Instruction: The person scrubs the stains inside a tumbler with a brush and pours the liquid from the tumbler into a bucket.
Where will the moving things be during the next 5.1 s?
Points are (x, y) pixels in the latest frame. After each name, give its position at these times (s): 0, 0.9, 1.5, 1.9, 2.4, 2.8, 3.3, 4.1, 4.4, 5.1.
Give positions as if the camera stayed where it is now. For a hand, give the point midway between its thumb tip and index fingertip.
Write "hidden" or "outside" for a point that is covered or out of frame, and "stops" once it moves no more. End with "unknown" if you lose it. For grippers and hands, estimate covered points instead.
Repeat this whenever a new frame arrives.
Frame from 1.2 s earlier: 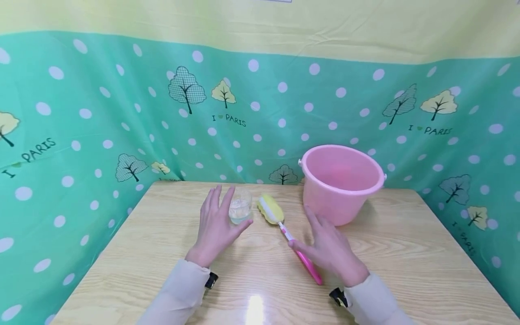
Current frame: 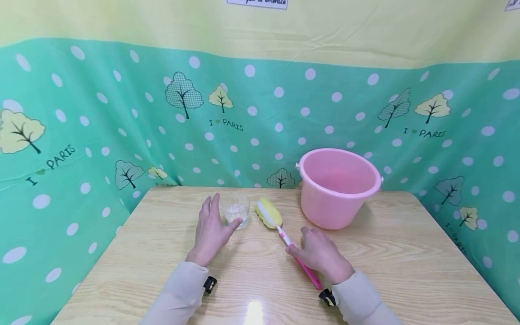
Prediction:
yellow sponge brush with pink handle: (285, 237) (285, 238) (286, 235) (290, 230) (293, 226) (293, 225) (296, 220) (295, 214) (294, 213) (289, 214)
left hand: (225, 208) (227, 208) (230, 209) (232, 208) (233, 209) (232, 209) (233, 209) (237, 211) stops
right hand: (293, 242) (292, 260) (296, 255) (303, 249) (306, 243) (304, 237) (307, 236) (307, 229) (306, 228) (301, 229)

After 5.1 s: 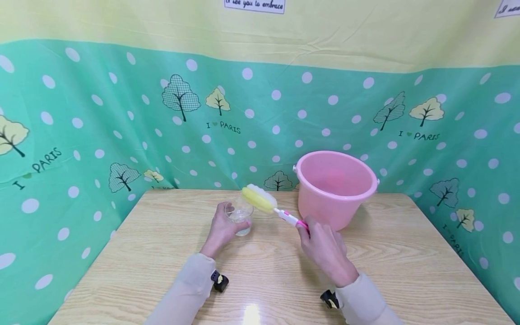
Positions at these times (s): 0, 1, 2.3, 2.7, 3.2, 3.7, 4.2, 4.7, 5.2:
yellow sponge brush with pink handle: (287, 217) (280, 222) (275, 208) (273, 201) (267, 197) (258, 193) (253, 190) (249, 191) (248, 193)
right hand: (299, 231) (290, 234) (286, 212) (287, 204) (275, 196) (268, 185) (258, 181) (252, 184) (251, 187)

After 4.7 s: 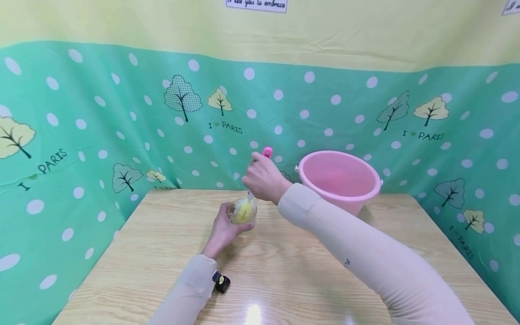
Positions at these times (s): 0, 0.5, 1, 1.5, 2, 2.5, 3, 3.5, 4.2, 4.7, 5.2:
yellow sponge brush with pink handle: (251, 191) (250, 193) (242, 193) stops
right hand: (254, 184) (253, 188) (243, 185) (248, 186) (244, 190) (245, 187) (245, 190) (242, 186) (242, 192) (241, 187) (245, 190)

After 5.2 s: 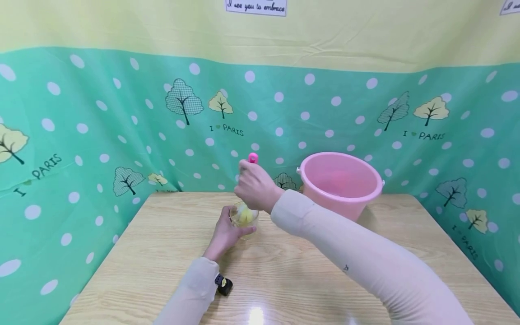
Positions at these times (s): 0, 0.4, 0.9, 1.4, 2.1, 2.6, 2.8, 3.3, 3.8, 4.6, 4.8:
yellow sponge brush with pink handle: (246, 195) (244, 195) (247, 195) (246, 196) (250, 194) (248, 195) (245, 194) (249, 193) (252, 195) (258, 196) (258, 197)
right hand: (247, 192) (245, 192) (247, 190) (247, 193) (251, 190) (249, 192) (246, 192) (251, 189) (251, 193) (261, 192) (262, 194)

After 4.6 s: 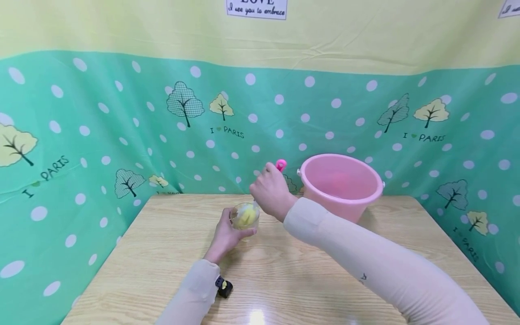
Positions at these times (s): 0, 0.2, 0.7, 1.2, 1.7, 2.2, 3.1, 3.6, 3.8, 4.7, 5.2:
yellow sponge brush with pink handle: (258, 198) (259, 199) (263, 202) (264, 204) (266, 204) (270, 205) (275, 210) stops
right hand: (261, 194) (263, 196) (265, 202) (267, 202) (270, 204) (273, 209) (280, 212) stops

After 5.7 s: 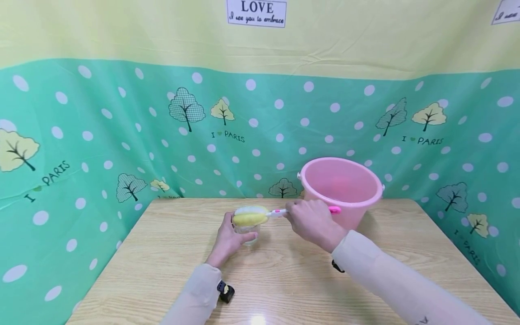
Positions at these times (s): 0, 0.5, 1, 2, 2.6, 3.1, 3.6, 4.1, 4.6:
yellow sponge brush with pink handle: (280, 213) (282, 215) (283, 217) (284, 220) (291, 218) (298, 219) (305, 222) (308, 227) (310, 230)
right hand: (286, 217) (288, 218) (288, 223) (289, 227) (295, 226) (303, 229) (309, 233) (313, 236) (313, 240)

